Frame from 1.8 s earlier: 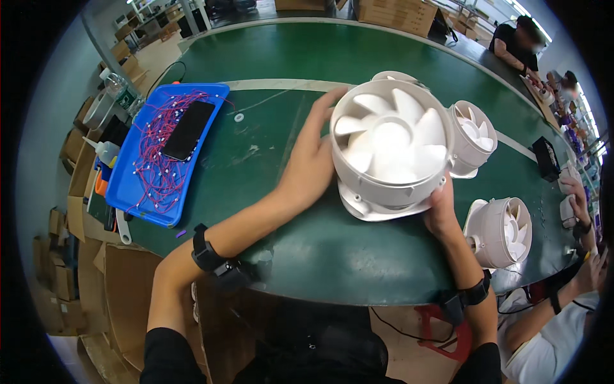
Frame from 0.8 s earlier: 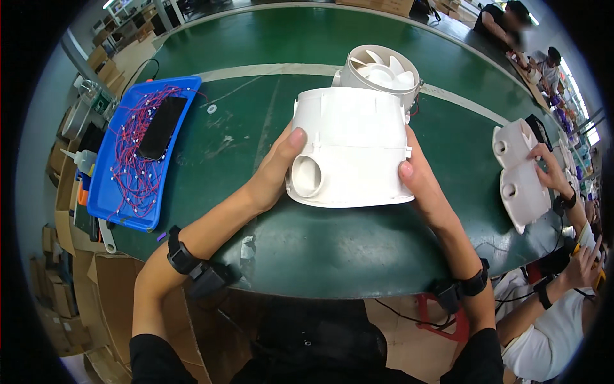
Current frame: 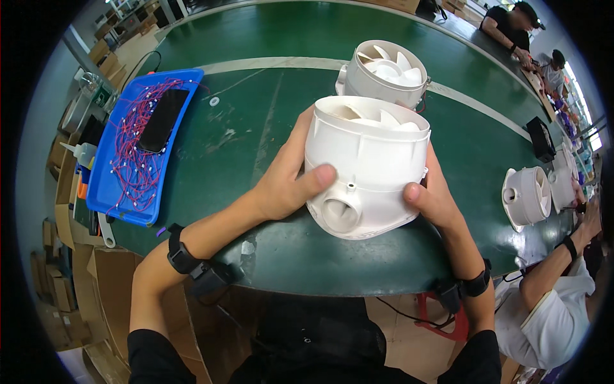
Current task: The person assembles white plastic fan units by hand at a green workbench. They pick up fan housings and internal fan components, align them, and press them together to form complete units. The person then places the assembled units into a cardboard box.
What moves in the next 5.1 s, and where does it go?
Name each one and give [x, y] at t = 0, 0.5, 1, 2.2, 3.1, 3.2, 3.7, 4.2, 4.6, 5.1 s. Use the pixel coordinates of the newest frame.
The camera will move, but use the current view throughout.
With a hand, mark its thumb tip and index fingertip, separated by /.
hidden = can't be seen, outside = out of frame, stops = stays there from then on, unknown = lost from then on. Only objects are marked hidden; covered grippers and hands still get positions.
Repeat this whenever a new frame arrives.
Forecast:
white fan unit with blades: [366, 165] [367, 171] [367, 174] [360, 174] [355, 144] [348, 149] [368, 133] [372, 136] [363, 146] [362, 142]
left hand: [329, 159]/[332, 104] [313, 126]/[331, 101] [348, 169]/[321, 91] [298, 175]/[314, 108] [302, 104]/[320, 132] [294, 102]/[308, 137] [327, 189]/[323, 89] [349, 174]/[303, 88] [337, 153]/[305, 97] [334, 144]/[307, 98]
right hand: [402, 189]/[401, 109] [425, 180]/[397, 112] [407, 193]/[402, 110] [386, 204]/[385, 110] [426, 154]/[392, 115] [421, 145]/[384, 124] [428, 132]/[401, 129] [425, 173]/[417, 107] [407, 166]/[407, 113] [406, 162]/[408, 113]

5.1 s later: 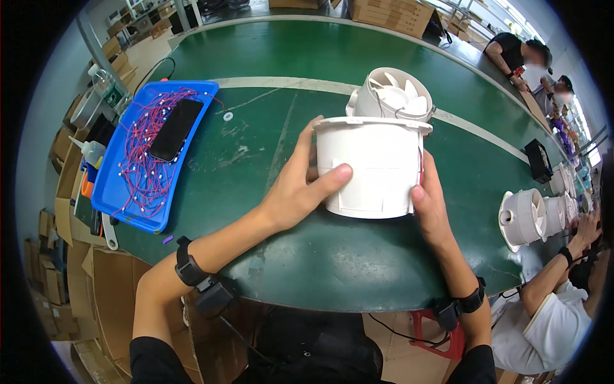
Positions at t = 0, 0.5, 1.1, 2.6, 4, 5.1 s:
white fan unit with blades: [370, 167] [371, 175] [366, 173] [348, 163] [352, 178] [336, 170]
left hand: [346, 169]/[320, 122] [354, 173]/[327, 122] [334, 161]/[320, 124] [283, 123]/[334, 124] [286, 130]/[335, 132] [245, 150]/[271, 139]
right hand: [410, 188]/[413, 140] [380, 214]/[426, 139] [409, 181]/[414, 133] [410, 210]/[425, 148] [398, 206]/[418, 139] [397, 196]/[409, 139]

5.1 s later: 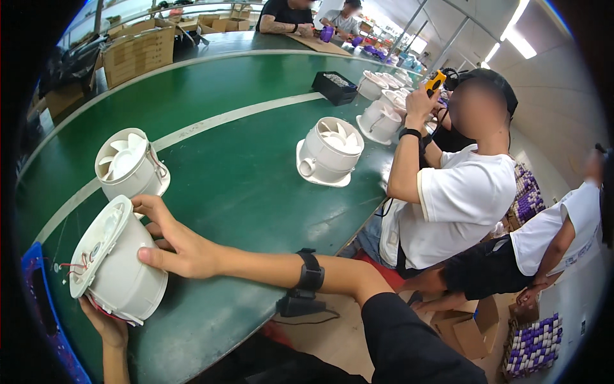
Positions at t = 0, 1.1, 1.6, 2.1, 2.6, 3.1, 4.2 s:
white fan unit with blades: [120, 261] [163, 276] [165, 287] [133, 255] [156, 268] [208, 258] [269, 182]
white fan unit with blades: [131, 166] [131, 166] [131, 166] [131, 166] [131, 166] [133, 171] [209, 151]
left hand: [74, 289]/[84, 263] [87, 250]/[108, 287] [150, 347]/[128, 301] [91, 253]/[98, 241] [108, 273]/[106, 253] [130, 185]/[109, 147] outside
right hand: [142, 260]/[135, 198] [148, 217]/[172, 245] [142, 230]/[174, 254] [153, 210]/[158, 239] [166, 299]/[123, 253] [215, 298]/[206, 248] [196, 334]/[181, 304]

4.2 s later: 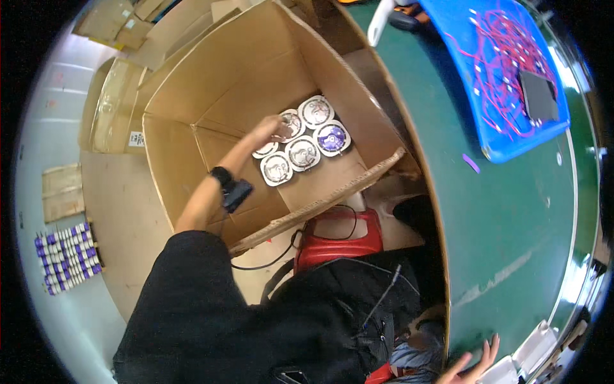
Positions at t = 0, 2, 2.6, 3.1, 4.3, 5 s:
white fan housing with red wires: [302, 154] [302, 154] [308, 167] [264, 128] [581, 253] [574, 197]
white fan housing with purple center: [332, 138] [332, 138] [342, 162] [314, 141] [567, 281] [582, 269]
left hand: [285, 118]/[290, 122] [322, 171]/[325, 160] [322, 179]/[328, 170] [278, 143]/[295, 131] [576, 236]/[583, 246] unknown
right hand: [470, 347]/[492, 338] [455, 317]/[493, 285] [448, 294]/[472, 254] [442, 285]/[471, 244] [447, 350]/[475, 342] [451, 359]/[489, 342]

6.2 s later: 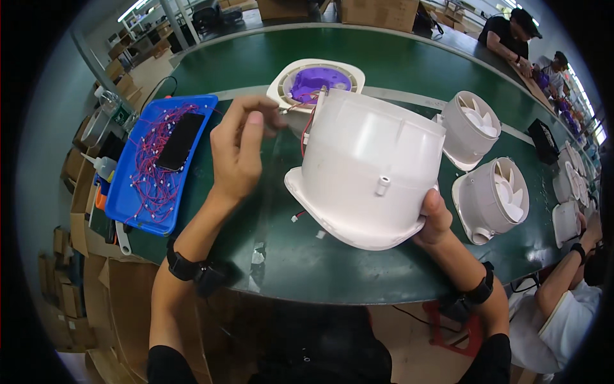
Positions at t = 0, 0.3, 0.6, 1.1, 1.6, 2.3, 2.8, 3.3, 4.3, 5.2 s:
white fan housing with red wires: [367, 168] [358, 171] [365, 173] [358, 193] [369, 192] [358, 198] [373, 190] [370, 183] [343, 186] [320, 153]
left hand: [259, 114]/[273, 103] [317, 190]/[300, 111] [320, 180]/[314, 121] [306, 159]/[317, 135] [316, 192]/[326, 128] [301, 156]/[325, 138] [316, 153]/[330, 137] [332, 188]/[320, 116] [321, 225]/[307, 111] [279, 168]/[269, 96]
right hand: [432, 194]/[391, 149] [424, 178]/[383, 161] [434, 176]/[388, 167] [418, 206]/[391, 175] [440, 190]/[396, 175] [411, 209]/[387, 168] [442, 202]/[409, 178] [433, 207]/[414, 174] [381, 231]/[412, 139] [400, 164]/[413, 82]

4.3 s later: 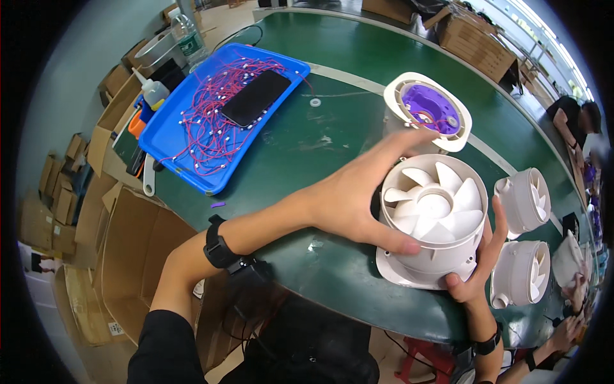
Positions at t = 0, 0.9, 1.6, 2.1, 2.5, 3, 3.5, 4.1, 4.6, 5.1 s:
white fan housing with red wires: [432, 219] [437, 184] [433, 180] [440, 204] [437, 209] [433, 206] [432, 206] [449, 208] [433, 215] [443, 215]
left hand: [405, 251]/[429, 133] [406, 186]/[397, 98] [402, 194]/[408, 114] [407, 215]/[399, 125] [416, 187]/[400, 137] [414, 178]/[402, 140] [401, 155]/[399, 141] [409, 183]/[406, 153] [415, 204]/[405, 148] [413, 211]/[410, 137]
right hand: [447, 273]/[494, 198] [500, 228]/[520, 153] [489, 254]/[485, 162] [509, 216]/[458, 175] [504, 229]/[452, 171] [498, 226]/[464, 167] [499, 210]/[457, 178] [499, 196]/[456, 171] [499, 199]/[452, 171] [504, 204]/[465, 179]

